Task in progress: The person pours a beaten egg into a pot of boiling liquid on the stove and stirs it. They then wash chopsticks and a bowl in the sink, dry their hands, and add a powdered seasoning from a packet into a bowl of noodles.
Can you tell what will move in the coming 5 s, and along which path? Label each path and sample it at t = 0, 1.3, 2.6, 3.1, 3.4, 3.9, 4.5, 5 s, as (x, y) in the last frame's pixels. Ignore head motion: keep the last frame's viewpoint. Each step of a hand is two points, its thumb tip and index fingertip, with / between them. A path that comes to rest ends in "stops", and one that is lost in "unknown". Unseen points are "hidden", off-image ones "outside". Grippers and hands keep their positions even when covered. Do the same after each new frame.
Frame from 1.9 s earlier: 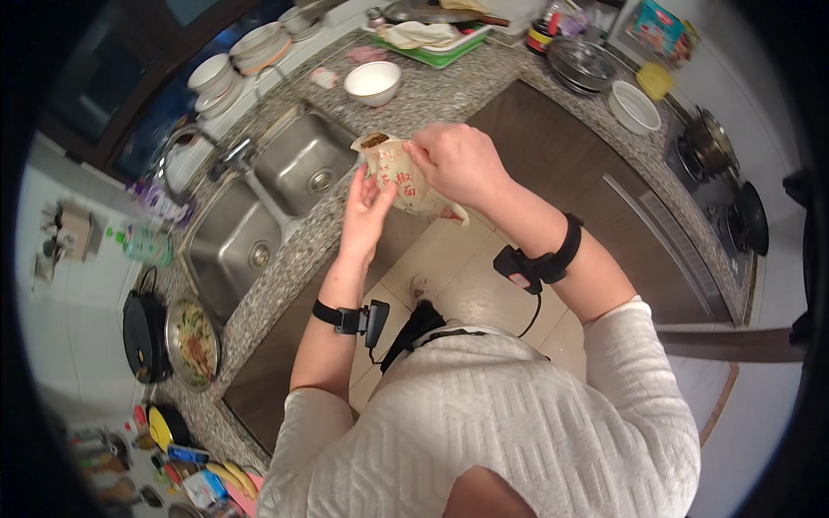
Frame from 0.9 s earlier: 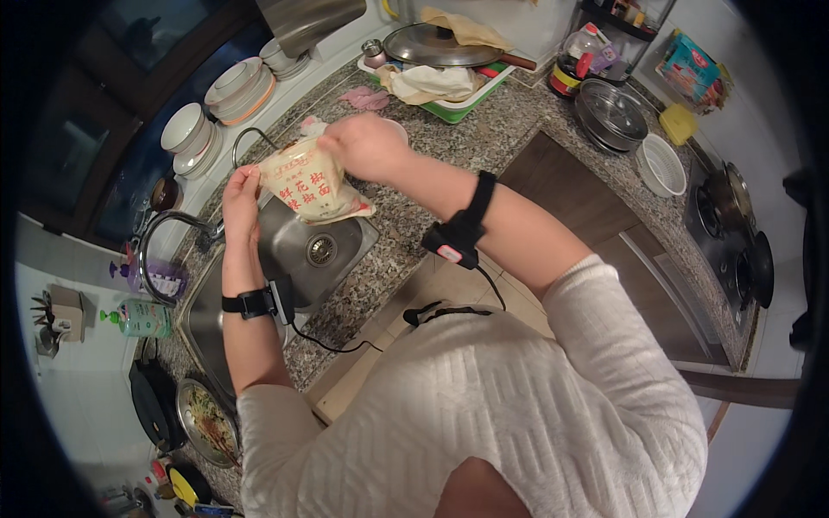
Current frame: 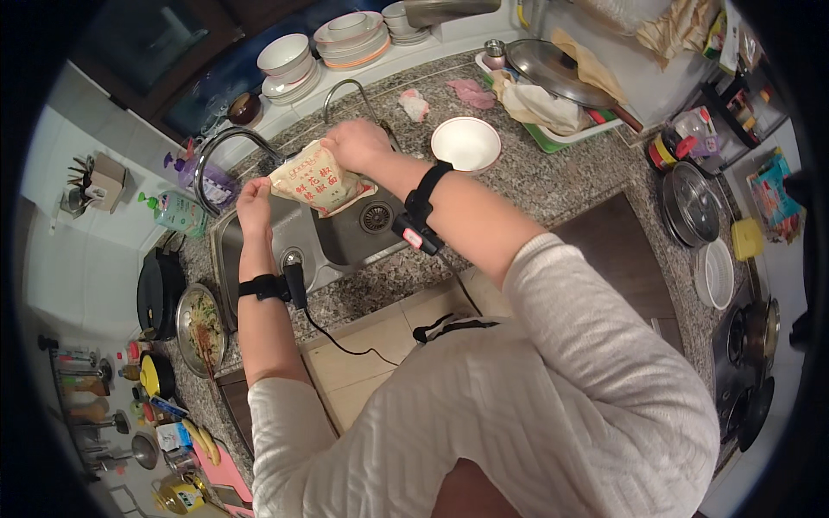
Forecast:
beige seasoning packet with red lettering: (319, 180) (341, 193) (358, 186) (362, 181) (365, 180) (370, 190) (360, 189) (350, 191)
left hand: (265, 179)/(269, 180) (319, 175)/(312, 164) (336, 159)/(330, 153) (343, 153)/(335, 146) (337, 158)/(329, 151) (346, 158)/(340, 152) (336, 167)/(329, 163) (326, 169)/(318, 167)
right hand: (323, 144)/(330, 147) (325, 164)/(334, 163) (346, 153)/(350, 151) (353, 149)/(355, 142) (355, 147)/(356, 141) (358, 157)/(360, 151) (355, 159)/(354, 152) (342, 163)/(342, 156)

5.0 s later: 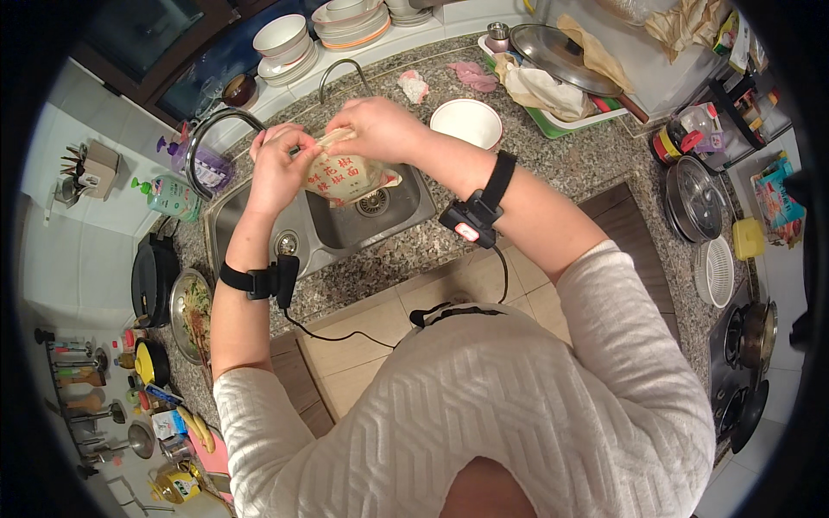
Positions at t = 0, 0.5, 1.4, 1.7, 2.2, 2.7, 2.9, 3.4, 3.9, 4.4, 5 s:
beige seasoning packet with red lettering: (345, 172) (348, 169) (351, 166) (349, 169) (350, 169) (355, 162) (357, 167) (367, 176) stops
left hand: (320, 150)/(312, 147) (315, 149)/(309, 145) (306, 153)/(301, 149) (303, 154)/(299, 150) (297, 153)/(293, 149) (294, 158)/(291, 152) (294, 157)/(291, 152) (345, 151)/(335, 147) (332, 161)/(330, 158) (327, 166)/(312, 168) (313, 162)/(305, 165)
right hand: (336, 143)/(336, 136) (337, 139)/(335, 136) (345, 137)/(341, 131) (345, 139)/(341, 131) (347, 139)/(344, 131) (354, 134)/(351, 128) (355, 136)/(352, 129) (352, 146)/(351, 140) (363, 150)/(362, 143) (361, 148)/(360, 139) (367, 150)/(369, 139)

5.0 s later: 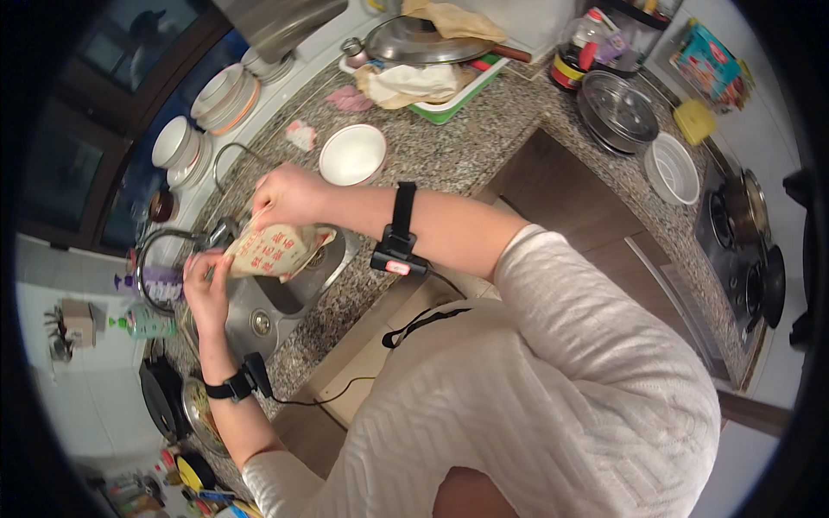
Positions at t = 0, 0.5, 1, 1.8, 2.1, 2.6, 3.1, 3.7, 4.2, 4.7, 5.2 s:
beige seasoning packet with red lettering: (276, 250) (269, 251) (294, 228) (518, 99) (510, 65) (508, 66) (503, 70) (511, 54) (480, 61) stops
chrome faucet lever handle: (225, 229) (225, 229) (225, 229) (225, 229) (225, 229) (225, 229) (225, 229) (225, 229) (225, 229) (235, 216) (243, 215)
left hand: (227, 257)/(223, 262) (222, 257)/(215, 266) (239, 227)/(228, 240) (323, 150)/(333, 149) (285, 223)/(288, 217) (296, 300)/(298, 293) (316, 353)/(317, 345) (312, 352)/(312, 345) (205, 335)/(208, 321) (195, 316)/(205, 296) (211, 299)/(218, 296)
right hand: (262, 229)/(260, 217) (270, 224)/(274, 208) (310, 194)/(307, 185) (503, 105)/(497, 110) (484, 64)/(484, 72) (470, 67)/(485, 77) (470, 72)/(478, 73) (478, 63)/(496, 71) (301, 199)/(297, 195) (243, 226)/(249, 210) (251, 267)/(257, 257)

